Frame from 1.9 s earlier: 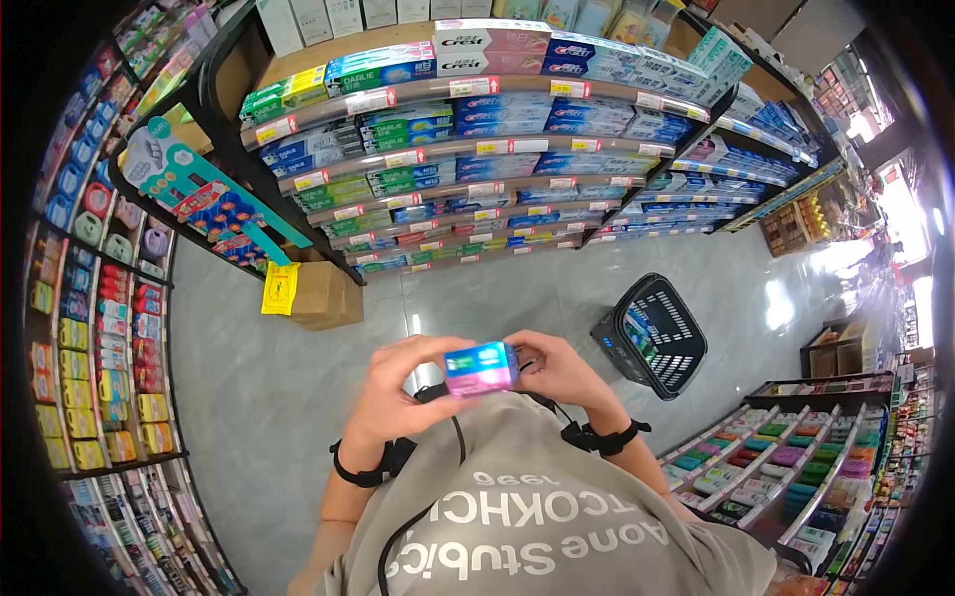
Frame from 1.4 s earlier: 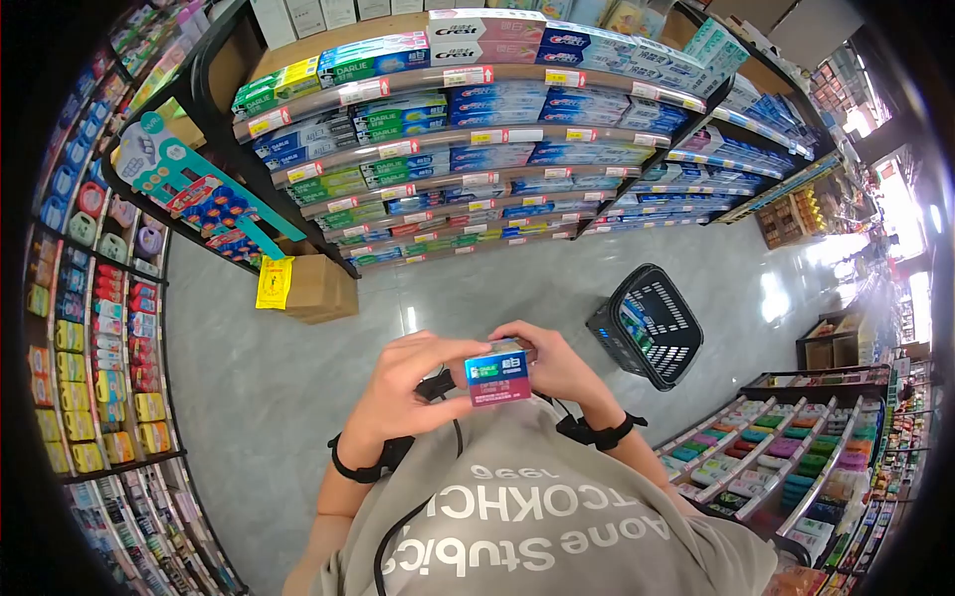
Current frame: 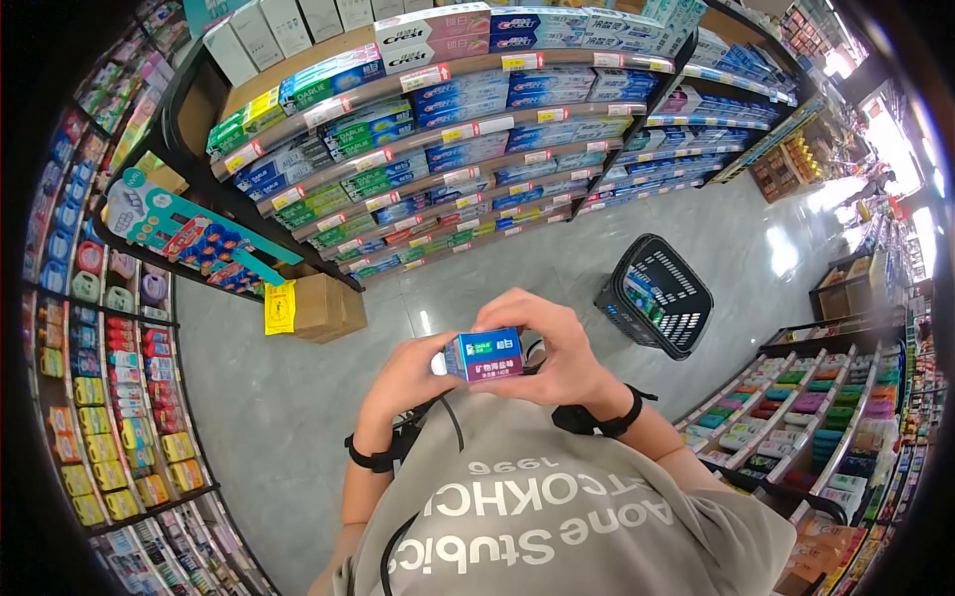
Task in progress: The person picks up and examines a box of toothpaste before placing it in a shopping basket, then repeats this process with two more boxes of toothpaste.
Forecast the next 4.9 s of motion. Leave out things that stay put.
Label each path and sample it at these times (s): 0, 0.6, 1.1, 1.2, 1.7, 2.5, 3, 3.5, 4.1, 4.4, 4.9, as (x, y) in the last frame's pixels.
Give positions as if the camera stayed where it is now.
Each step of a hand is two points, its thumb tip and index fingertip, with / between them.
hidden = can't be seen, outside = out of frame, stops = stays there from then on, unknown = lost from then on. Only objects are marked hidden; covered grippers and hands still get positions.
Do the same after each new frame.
green, blue and pink Darlie toothpaste box: (485, 356) (465, 368) (446, 380) (444, 380) (438, 376) (456, 312) (456, 310) (427, 317) (399, 296) (397, 256) (365, 139)
left hand: (467, 383)/(470, 344) (468, 373)/(469, 339) (456, 369)/(459, 337) (454, 369)/(457, 336) (444, 361)/(444, 324) (415, 344)/(369, 281) (396, 339)/(368, 292) (374, 361)/(338, 301) (358, 342)/(329, 301) (357, 299)/(349, 243) (347, 160)/(346, 118)
right hand: (479, 381)/(482, 331) (462, 392)/(456, 343) (445, 401)/(435, 356) (442, 401)/(431, 356) (438, 395)/(422, 349) (508, 309)/(504, 276) (511, 321)/(513, 282) (480, 321)/(477, 285) (446, 292)/(436, 242) (439, 250)/(430, 209) (423, 120)/(429, 83)

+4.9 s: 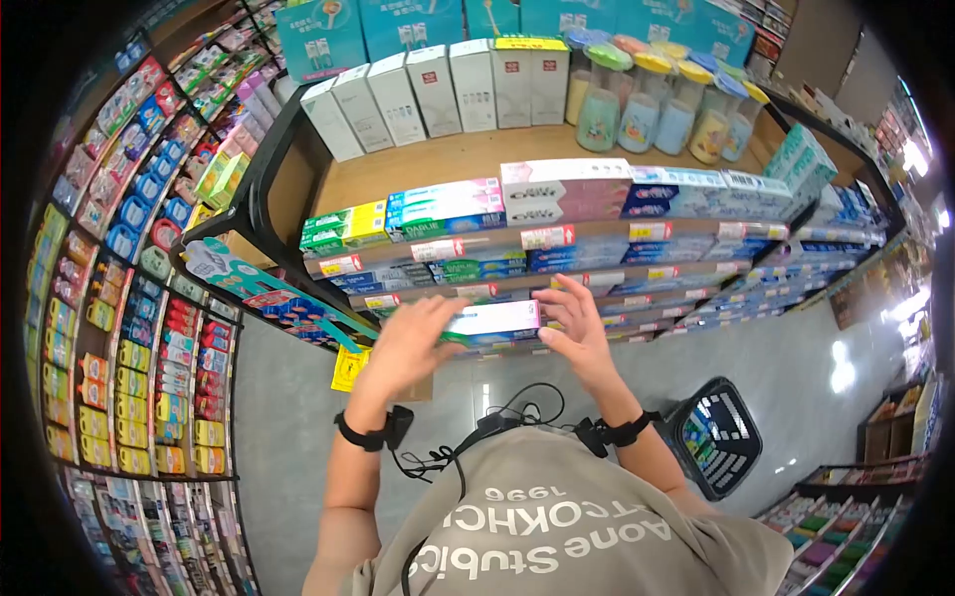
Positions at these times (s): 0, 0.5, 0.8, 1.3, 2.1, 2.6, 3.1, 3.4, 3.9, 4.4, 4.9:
green, blue and pink Darlie toothpaste box: (477, 320) (423, 202) (446, 203) (453, 206) (465, 200) (430, 196) stops
left hand: (457, 349)/(462, 303) (411, 222)/(421, 173) (429, 220)/(443, 170) (430, 219)/(447, 168) (433, 218)/(448, 170) (477, 225)/(481, 183) (683, 387)/(692, 379) (733, 399)/(740, 392) (774, 390)/(778, 385) (752, 407)/(749, 401) (696, 408)/(693, 388)
right hand: (543, 336)/(555, 281) (574, 313)/(566, 301) (576, 310)/(570, 298) (549, 317)/(546, 309) (551, 379)/(552, 370) (633, 429)/(630, 421) (691, 500)/(689, 494) (703, 512)/(699, 508) (765, 498)/(761, 496) (756, 477)/(752, 477) (716, 458)/(711, 462)

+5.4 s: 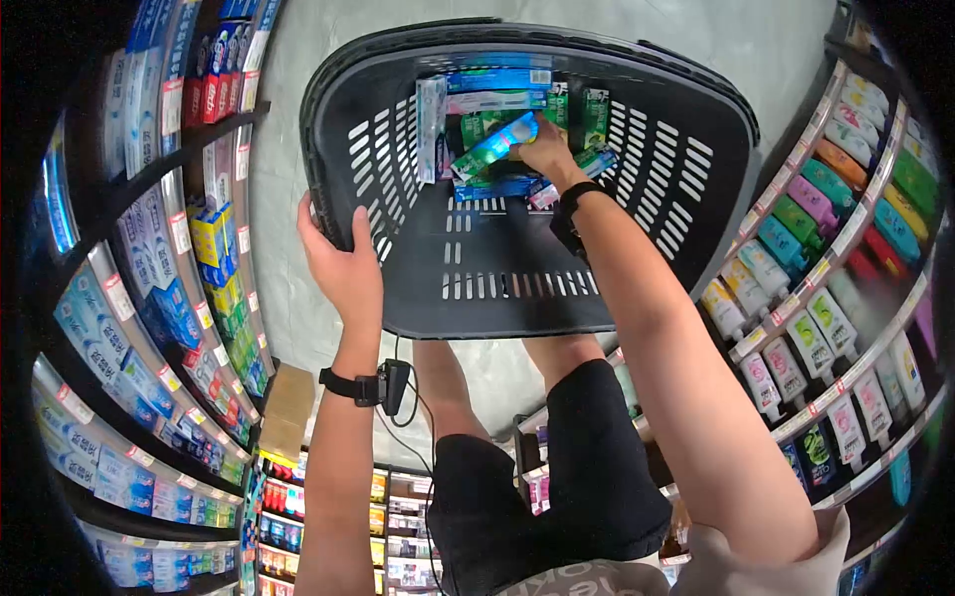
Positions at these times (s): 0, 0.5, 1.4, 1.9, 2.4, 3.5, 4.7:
green, blue and pink Darlie toothpaste box: (494, 148) (504, 182) hidden outside outside outside outside
left hand: (361, 210)/(312, 194) (371, 212)/(319, 189) outside unknown
right hand: (510, 145)/(535, 116) (525, 185)/(541, 159) unknown

